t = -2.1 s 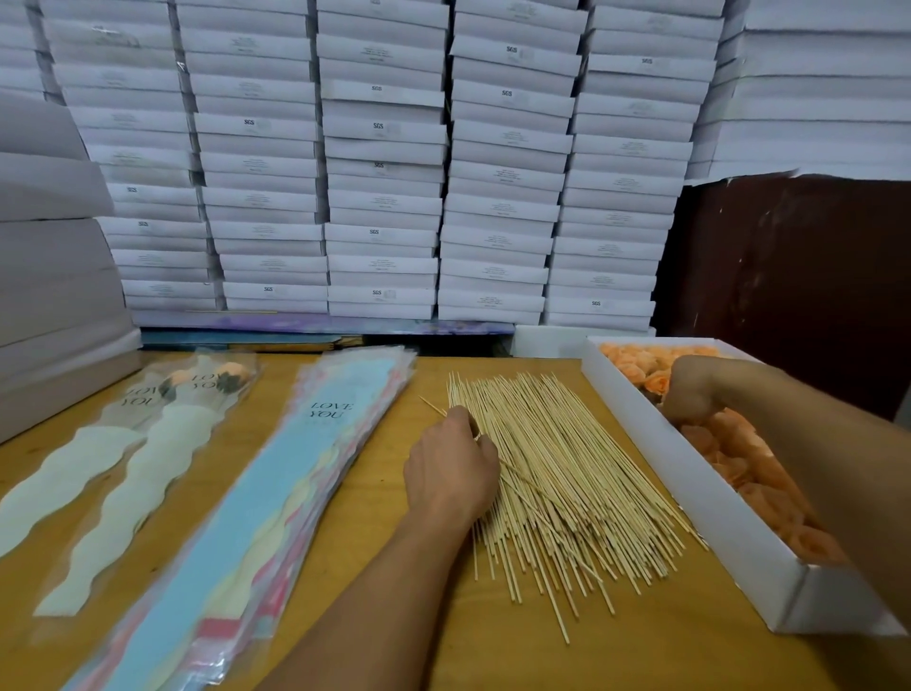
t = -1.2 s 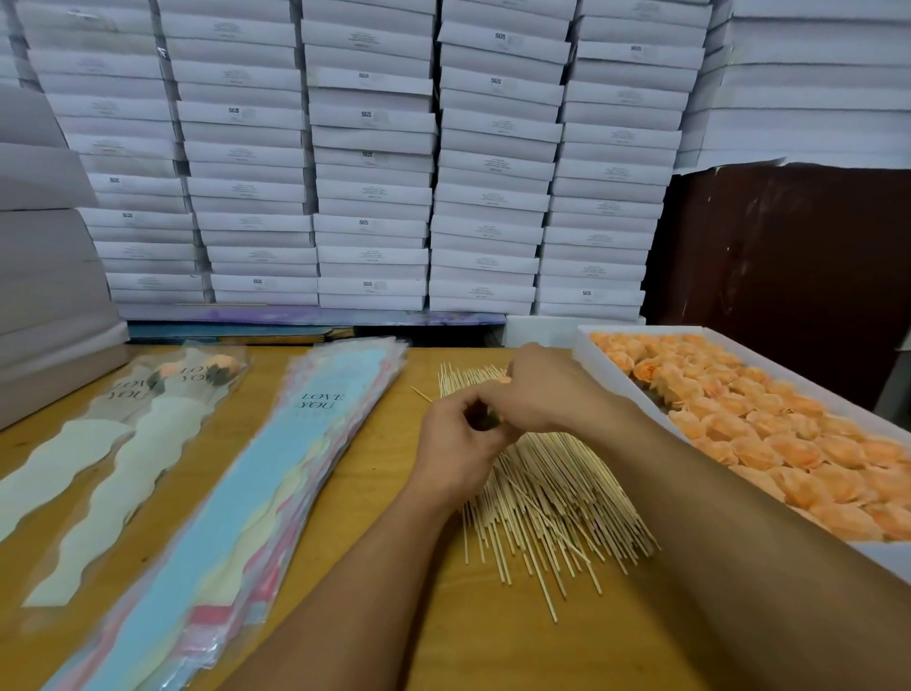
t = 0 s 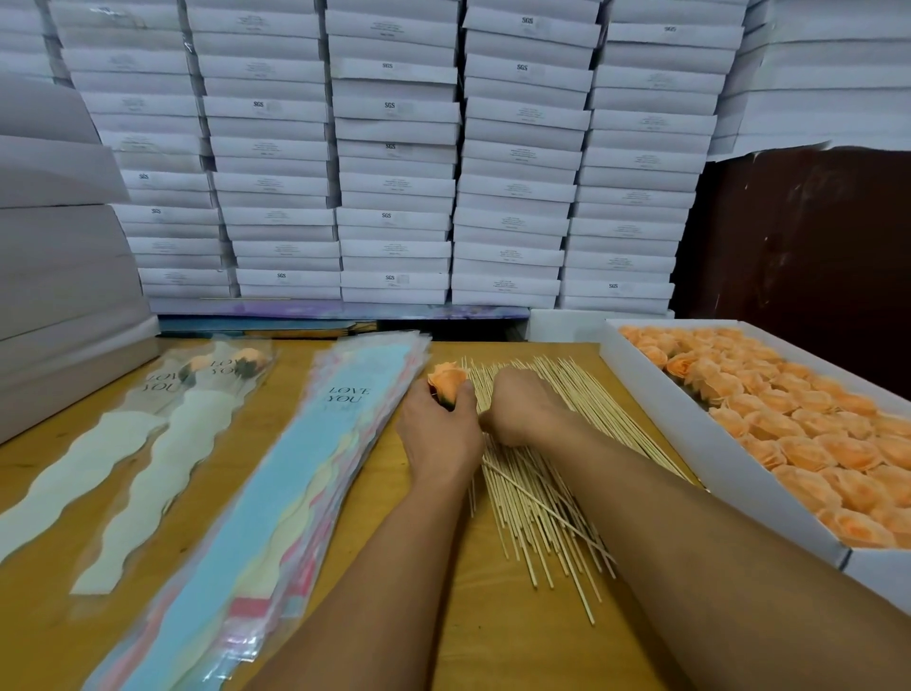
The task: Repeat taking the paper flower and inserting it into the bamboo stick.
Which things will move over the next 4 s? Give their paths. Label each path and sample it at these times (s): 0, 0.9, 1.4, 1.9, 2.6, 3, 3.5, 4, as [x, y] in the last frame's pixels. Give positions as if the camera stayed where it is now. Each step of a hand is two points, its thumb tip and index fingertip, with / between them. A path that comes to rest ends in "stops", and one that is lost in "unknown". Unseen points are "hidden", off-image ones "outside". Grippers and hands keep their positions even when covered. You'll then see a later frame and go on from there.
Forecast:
orange paper rose: [446, 383] [439, 373] [437, 370] [443, 367] [449, 364] stops
thin bamboo stick: hidden [607, 479] [567, 538] [565, 526] [551, 532] stops
left hand: [461, 375]/[455, 389] [442, 369]/[459, 372] [428, 358]/[462, 367] [433, 355]/[476, 368] [445, 354]/[477, 370] stops
right hand: [478, 416]/[501, 413] [520, 430]/[506, 434] [498, 415]/[495, 442] [492, 436]/[479, 447] stops

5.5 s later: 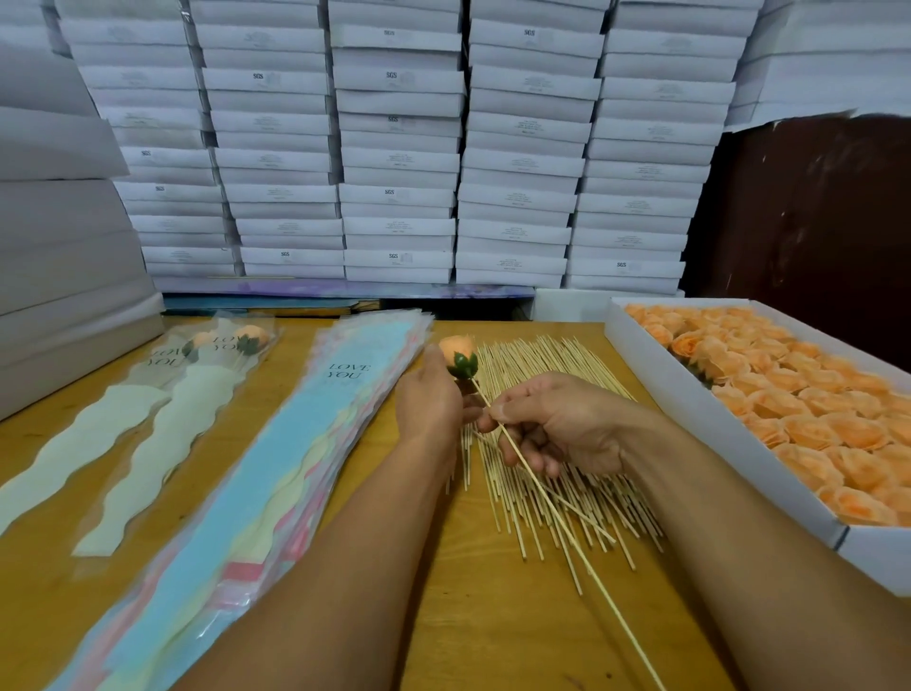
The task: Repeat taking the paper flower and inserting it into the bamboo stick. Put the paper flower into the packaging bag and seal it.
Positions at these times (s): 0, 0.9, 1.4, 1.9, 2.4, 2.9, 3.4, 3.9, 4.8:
orange paper rose: [458, 356] [482, 351] [480, 354] [480, 357] [483, 353] [503, 331] [503, 320] [489, 316] [506, 334]
thin bamboo stick: [558, 514] [545, 505] [546, 507] [546, 511] [540, 507] [533, 496] [515, 488] [538, 484] [545, 488]
clear and blue LOVE YOU packaging bag: [276, 462] [276, 462] [313, 456] [306, 495] [371, 495] [466, 512] [453, 525] [476, 514] [471, 537]
left hand: [426, 347]/[458, 373] [361, 363]/[338, 359] [359, 370]/[342, 375] [348, 371]/[348, 367] [416, 367]/[409, 350] [456, 363]/[457, 388] [475, 373]/[418, 378] [451, 350]/[467, 384] [460, 386]/[465, 388]
right hand: [493, 413]/[481, 432] [500, 408]/[492, 424] [499, 410]/[491, 427] [500, 413]/[490, 429] [501, 409]/[492, 426] [508, 390]/[498, 403] [501, 380]/[487, 393] [500, 384]/[489, 399] [513, 387]/[501, 402]

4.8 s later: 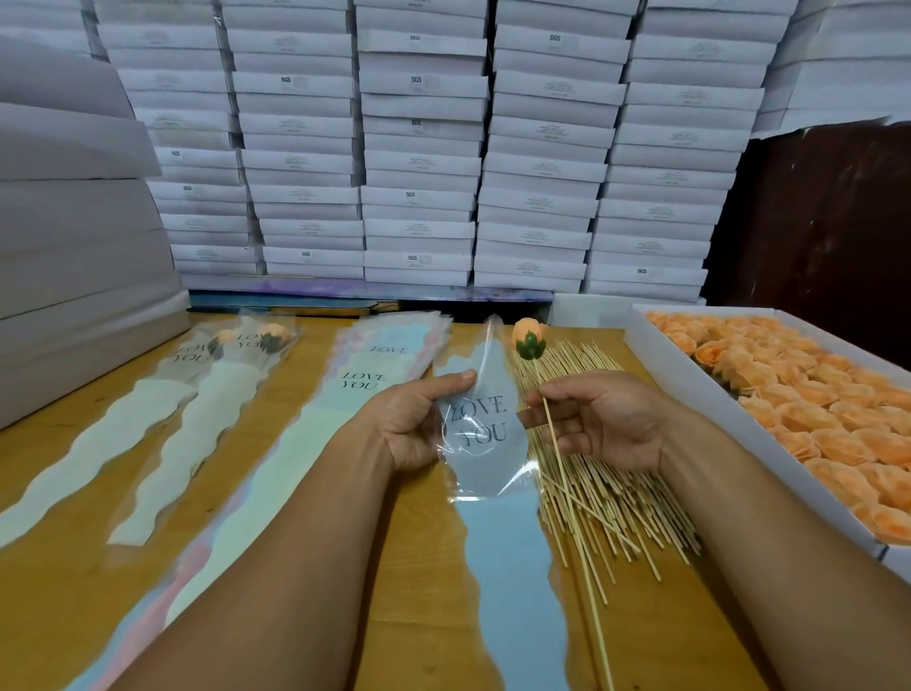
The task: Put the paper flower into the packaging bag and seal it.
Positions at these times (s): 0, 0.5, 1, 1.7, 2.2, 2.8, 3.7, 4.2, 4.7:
orange paper rose: [530, 339] [570, 327] [614, 285] [578, 280] [583, 282] [598, 277] [609, 264] [595, 272] [529, 269]
thin bamboo stick: [567, 494] [564, 406] [550, 324] [531, 351] [537, 350] [545, 341] [556, 325] [555, 342] [502, 384]
clear and blue LOVE YOU packaging bag: [504, 541] [452, 550] [448, 552] [445, 566] [442, 561] [441, 561] [445, 559] [446, 558] [480, 548]
left hand: [482, 390]/[485, 392] [491, 408]/[501, 420] [486, 426]/[501, 427] [487, 430]/[518, 435] [486, 421]/[513, 429] [487, 423]/[511, 431] [491, 421]/[512, 433] [491, 417]/[511, 432] [491, 411]/[514, 417]
right hand: [536, 392]/[524, 407] [558, 348]/[558, 358] [579, 298]/[574, 304] [557, 298]/[555, 303] [566, 297]/[564, 302] [574, 300]/[571, 301] [587, 284]/[584, 285] [573, 292]/[574, 297] [512, 308]/[513, 321]

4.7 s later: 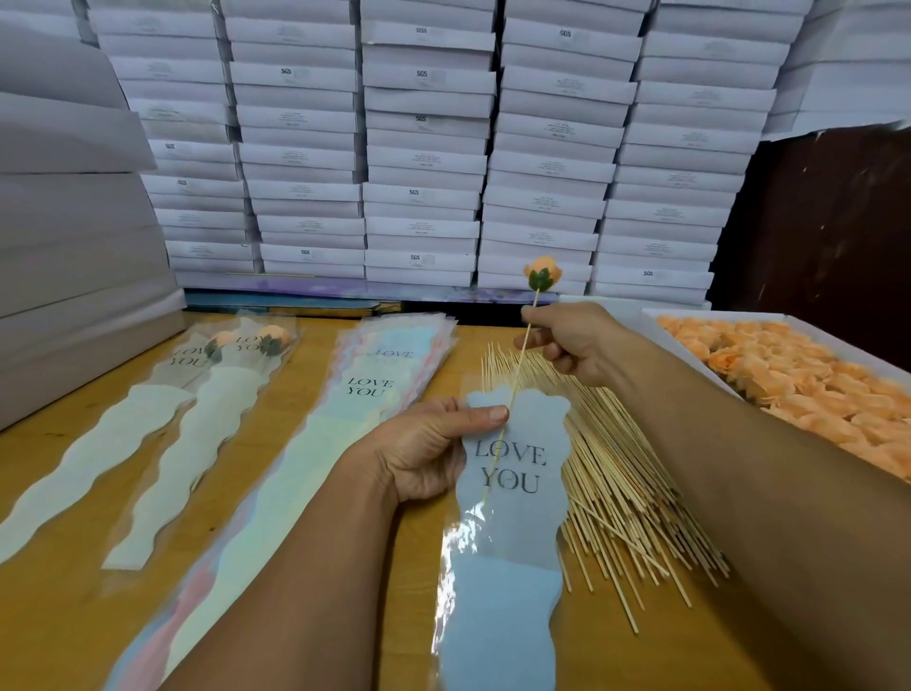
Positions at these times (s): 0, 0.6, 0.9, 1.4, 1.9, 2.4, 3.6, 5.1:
orange paper rose: [542, 274] [523, 292] [527, 301] [559, 324] [552, 340] [546, 359] [532, 395] [510, 387]
thin bamboo stick: [514, 392] [513, 449] [516, 459] [531, 482] [520, 500] [512, 513] [498, 546] [496, 527]
clear and blue LOVE YOU packaging bag: [500, 570] [480, 565] [487, 572] [487, 589] [484, 580] [486, 576] [489, 561] [497, 535]
left hand: [510, 424]/[532, 430] [510, 417]/[528, 410] [521, 426]/[539, 422] [541, 444]/[559, 429] [536, 433]/[556, 430] [535, 429]/[550, 424] [503, 381]/[527, 400] [522, 393]/[535, 419]
right hand: [524, 313]/[525, 326] [503, 366]/[496, 369] [508, 370]/[505, 364] [560, 328]/[539, 340] [540, 346]/[532, 356] [540, 340]/[521, 354] [543, 327]/[532, 373] [515, 382]/[518, 394]

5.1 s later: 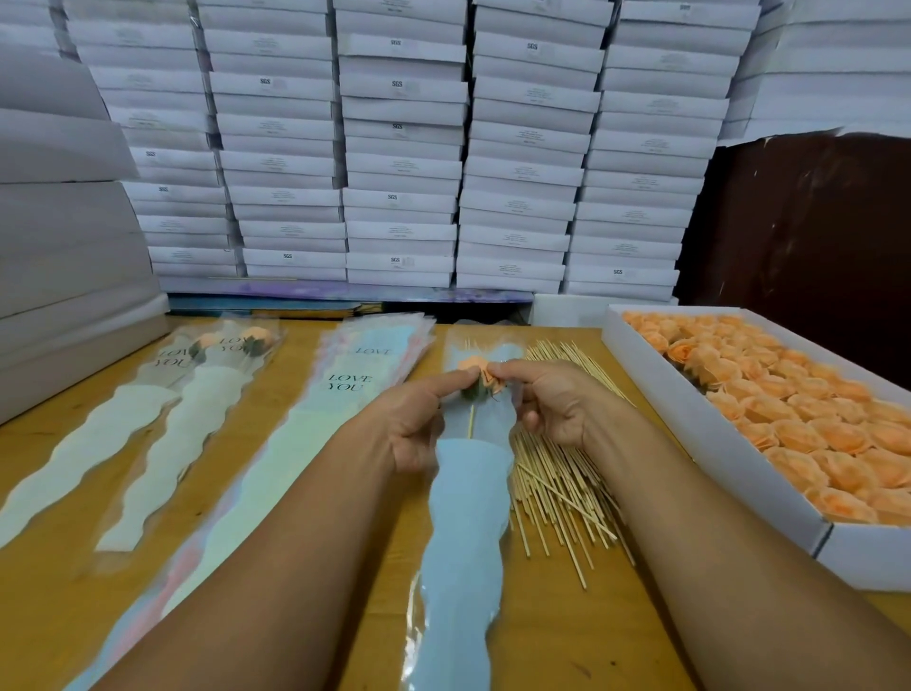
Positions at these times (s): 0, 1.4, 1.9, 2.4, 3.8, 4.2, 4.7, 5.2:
orange paper rose: [478, 378] [402, 337] [455, 311] [547, 294] [347, 300] [251, 324] [215, 336] [222, 337]
thin bamboo stick: [465, 506] [456, 478] [478, 441] [514, 404] [281, 398] [186, 417] [144, 431] hidden
clear and blue LOVE YOU packaging bag: [467, 513] [455, 478] [479, 450] [514, 405] [281, 398] [186, 417] [144, 431] [151, 421]
left hand: [487, 382]/[500, 406] [430, 364]/[442, 366] [445, 340]/[462, 361] [488, 374]/[477, 412] [246, 432]/[245, 432] [130, 461]/[134, 462] [103, 486]/[59, 493] [328, 388]/[308, 414]
right hand: [483, 373]/[486, 384] [454, 535]/[461, 554] [460, 474]/[472, 494] [488, 421]/[486, 429] [488, 409]/[473, 415] [489, 409]/[475, 414] [493, 408]/[481, 415] [491, 413]/[482, 417]

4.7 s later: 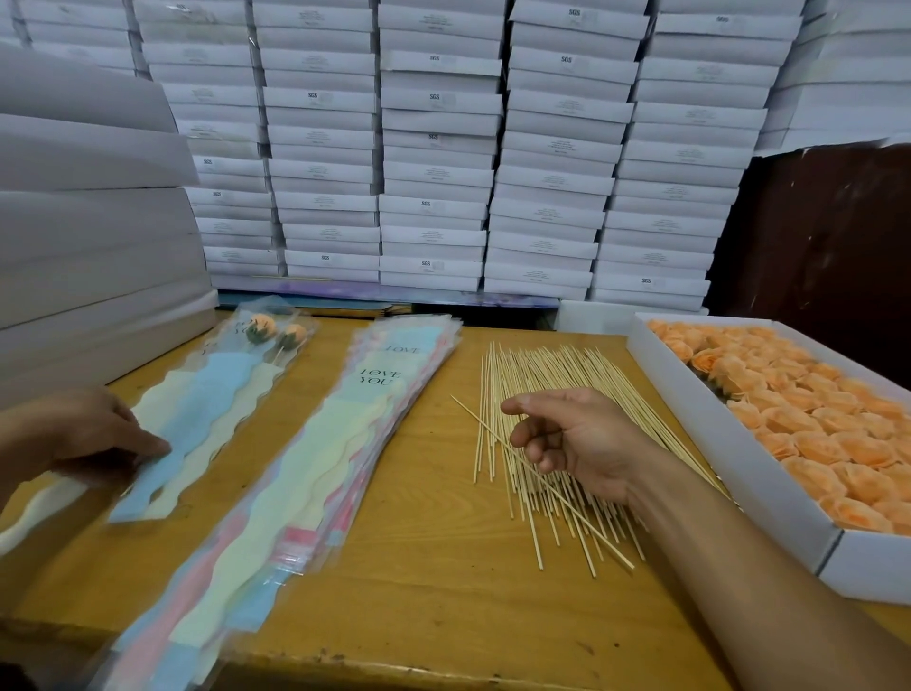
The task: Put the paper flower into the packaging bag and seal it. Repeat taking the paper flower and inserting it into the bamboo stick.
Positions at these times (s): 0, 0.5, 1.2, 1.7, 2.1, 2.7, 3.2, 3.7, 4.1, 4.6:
orange paper rose: hidden hidden hidden hidden hidden [740, 393] [602, 380] [548, 381] [508, 369] [501, 371]
left hand: [161, 458]/[124, 461] [361, 380]/[343, 402] [502, 389]/[497, 408] [501, 388]/[497, 402] [504, 391]/[501, 405] [506, 392]/[501, 408] [586, 398]/[571, 369] [570, 386]/[559, 368] [522, 359]/[488, 334] [503, 369]/[478, 342]
right hand: [513, 404]/[502, 411] [511, 409]/[503, 413] [525, 410]/[526, 416] [673, 355]/[658, 351] [728, 412]/[717, 394] [721, 386]/[747, 373] [589, 353]/[604, 363] [558, 342]/[569, 374] [569, 402]/[581, 403] [561, 397]/[561, 390]

